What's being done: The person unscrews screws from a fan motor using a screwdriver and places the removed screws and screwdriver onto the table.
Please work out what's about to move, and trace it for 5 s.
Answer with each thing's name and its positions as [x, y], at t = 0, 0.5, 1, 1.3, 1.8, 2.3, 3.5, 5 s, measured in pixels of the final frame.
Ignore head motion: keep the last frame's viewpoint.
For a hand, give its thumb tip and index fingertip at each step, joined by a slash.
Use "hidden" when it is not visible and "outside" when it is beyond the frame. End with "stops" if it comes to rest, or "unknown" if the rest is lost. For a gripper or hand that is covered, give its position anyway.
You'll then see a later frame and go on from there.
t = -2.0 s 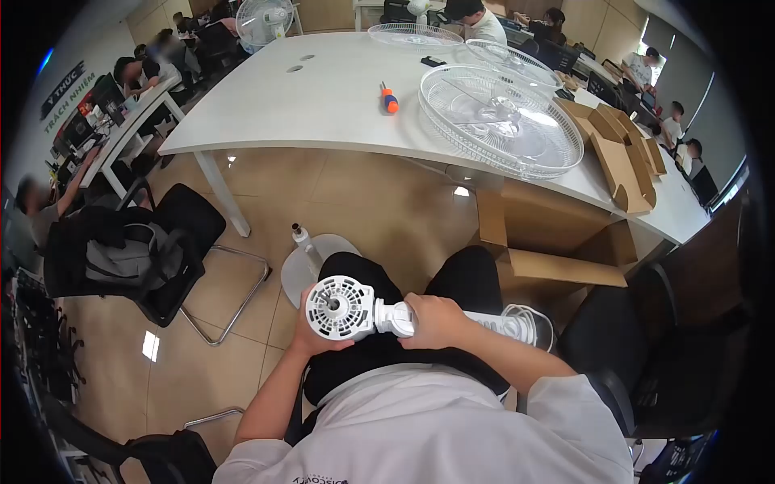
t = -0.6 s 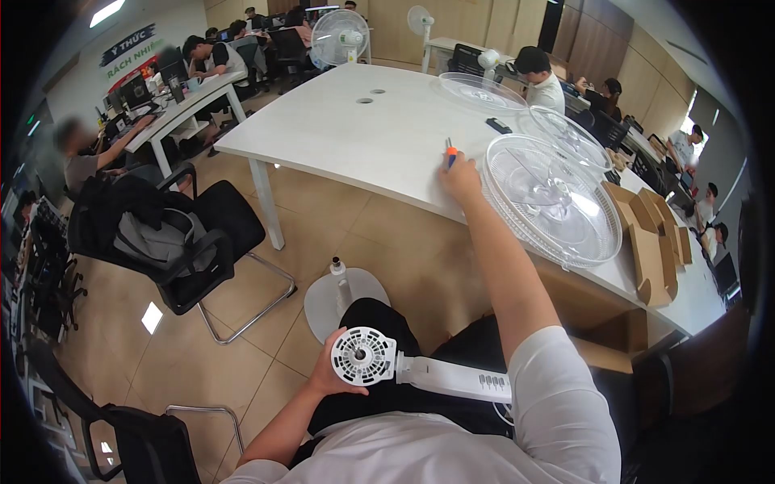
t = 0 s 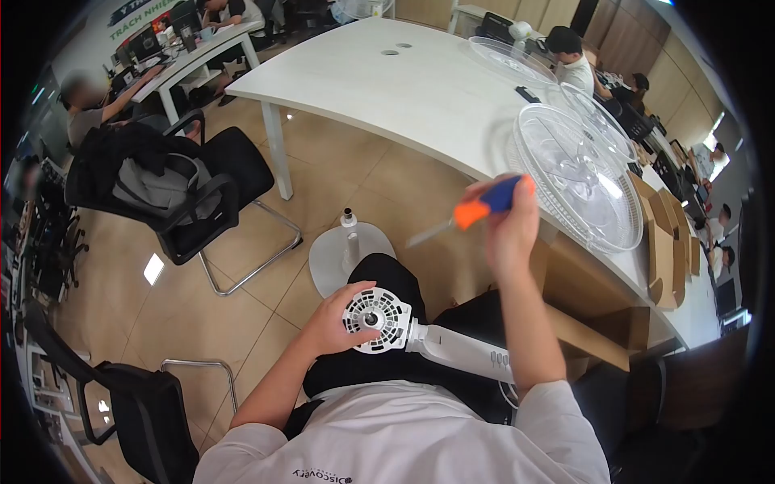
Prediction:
white fan motor with control column: [403, 329] [436, 332] [452, 339] [452, 339] [449, 340] [448, 337] [442, 336] [435, 335]
orange and blue screwdriver: [473, 212] [455, 277] [478, 279] [479, 282] [469, 282] [470, 289] [455, 301] [443, 301]
left hand: [378, 337]/[372, 284] [423, 331]/[418, 286] [437, 336]/[436, 292] [438, 335]/[437, 289] [435, 331]/[433, 288] [431, 329]/[435, 295] [427, 327]/[426, 290] [418, 323]/[416, 299]
right hand: [520, 179]/[497, 180] [432, 270]/[442, 256] [458, 266]/[465, 258] [457, 268]/[466, 260] [443, 269]/[454, 262] [465, 275]/[443, 268] [438, 247]/[431, 253] [427, 242]/[426, 247]

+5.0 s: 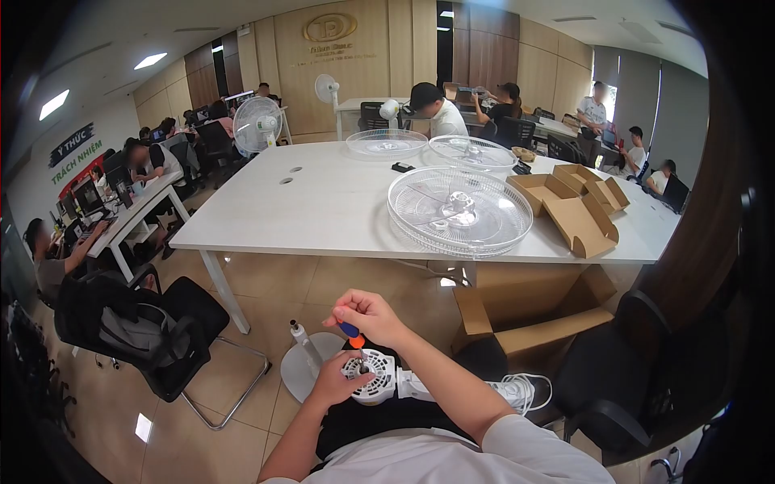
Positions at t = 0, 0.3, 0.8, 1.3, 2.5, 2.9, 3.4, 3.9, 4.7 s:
right hand: [336, 309]/[339, 313] [345, 298]/[342, 312] [345, 293]/[339, 305] [336, 303]/[339, 310] [336, 316]/[340, 315] [348, 322]/[338, 322] [331, 332]/[336, 327] [340, 341]/[346, 325] [354, 333]/[356, 320]

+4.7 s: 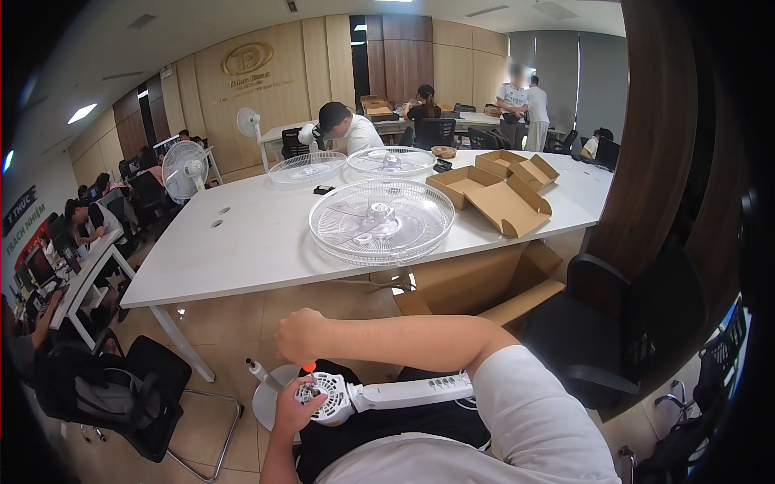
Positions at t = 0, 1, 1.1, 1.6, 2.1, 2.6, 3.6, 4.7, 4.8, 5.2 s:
orange and blue screwdriver: [309, 365] [306, 367] [304, 368] [300, 364] [299, 360] [285, 364] [297, 362] [293, 350] stops
left hand: [324, 398]/[313, 384] [321, 397]/[311, 384] [322, 397]/[312, 384] [324, 397]/[311, 382] [325, 397]/[312, 381] [325, 397]/[312, 382] [325, 397]/[312, 382] [303, 381]/[305, 375] stops
right hand: [296, 358]/[297, 346] [300, 359]/[296, 349] [298, 365]/[293, 355] [282, 363]/[283, 344] [290, 358]/[294, 345] [277, 360]/[273, 347] [299, 361]/[294, 353] [290, 340]/[285, 335] [289, 341]/[285, 335] [289, 334]/[286, 328]

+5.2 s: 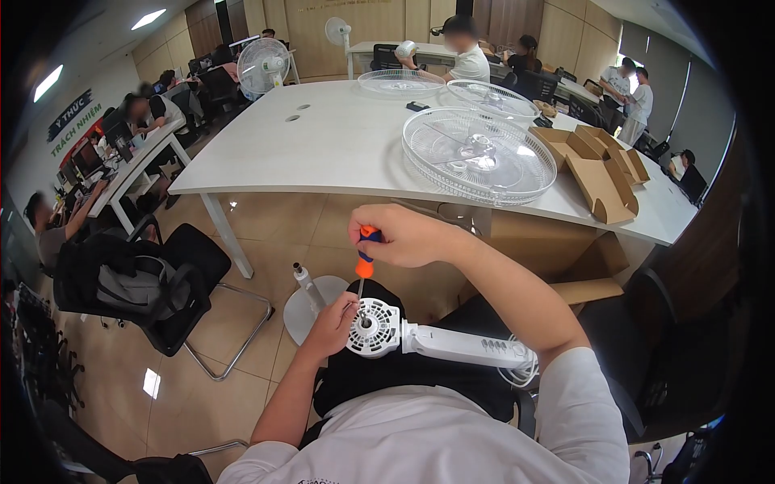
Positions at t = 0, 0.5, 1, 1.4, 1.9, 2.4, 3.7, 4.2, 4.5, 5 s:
orange and blue screwdriver: [364, 264] [384, 234] [397, 214] [404, 203] [401, 199] [373, 226] [368, 282] [363, 290] [365, 287] [368, 282]
small metal screw: [358, 304] [359, 306] hidden hidden hidden hidden [378, 173] stops
left hand: [356, 306]/[355, 305] [354, 308]/[356, 306] [349, 309]/[355, 300] [371, 339]/[367, 298] unknown
right hand: [364, 250]/[362, 242] [373, 310]/[364, 302] [358, 309]/[355, 301] [383, 181]/[387, 178] [386, 177]/[387, 174] [353, 191]/[357, 192] [348, 278]/[362, 280] [344, 284]/[359, 286] [349, 294]/[374, 285] [352, 287]/[382, 280]

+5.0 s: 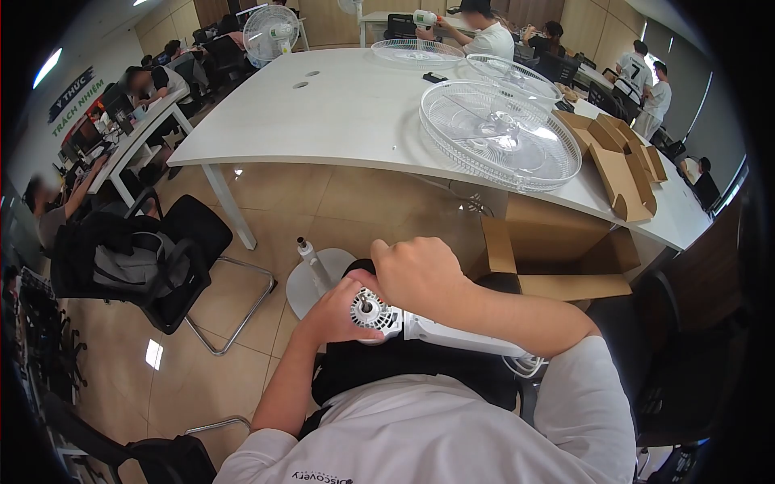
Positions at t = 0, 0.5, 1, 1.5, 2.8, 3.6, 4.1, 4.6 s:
orange and blue screwdriver: [379, 269] [381, 264] [384, 258] [388, 257] [389, 262] [393, 266] [387, 259] [394, 257]
left hand: [379, 336]/[374, 287] [380, 325]/[374, 275] [382, 321]/[377, 274] stops
right hand: [361, 275]/[395, 267] [357, 248]/[385, 238] [372, 257]/[376, 240] [381, 244]/[385, 233] [386, 259]/[401, 259] [393, 263]/[408, 252] [382, 252]/[379, 238] [386, 234]/[395, 222]

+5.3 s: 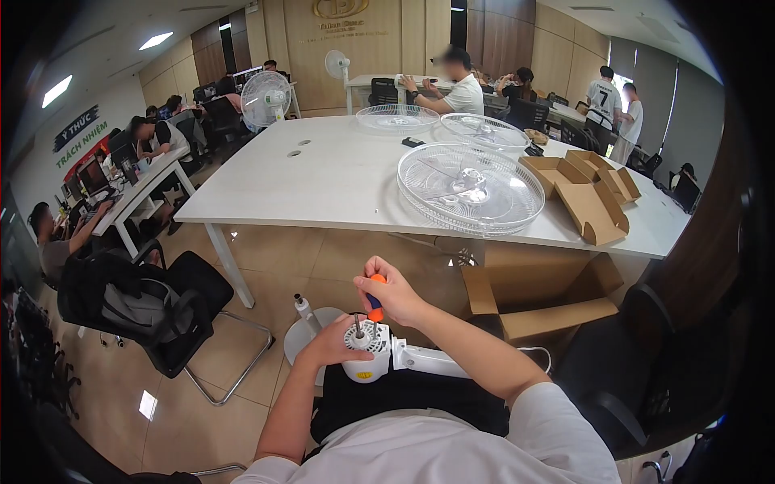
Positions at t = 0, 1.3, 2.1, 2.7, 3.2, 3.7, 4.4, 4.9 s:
right hand: [355, 279]/[367, 281] [366, 265]/[356, 279] [368, 269]/[358, 280] [366, 264]/[359, 274] [361, 282]/[355, 282] [347, 281]/[348, 284] [351, 288]/[347, 285] [351, 277]/[354, 283]

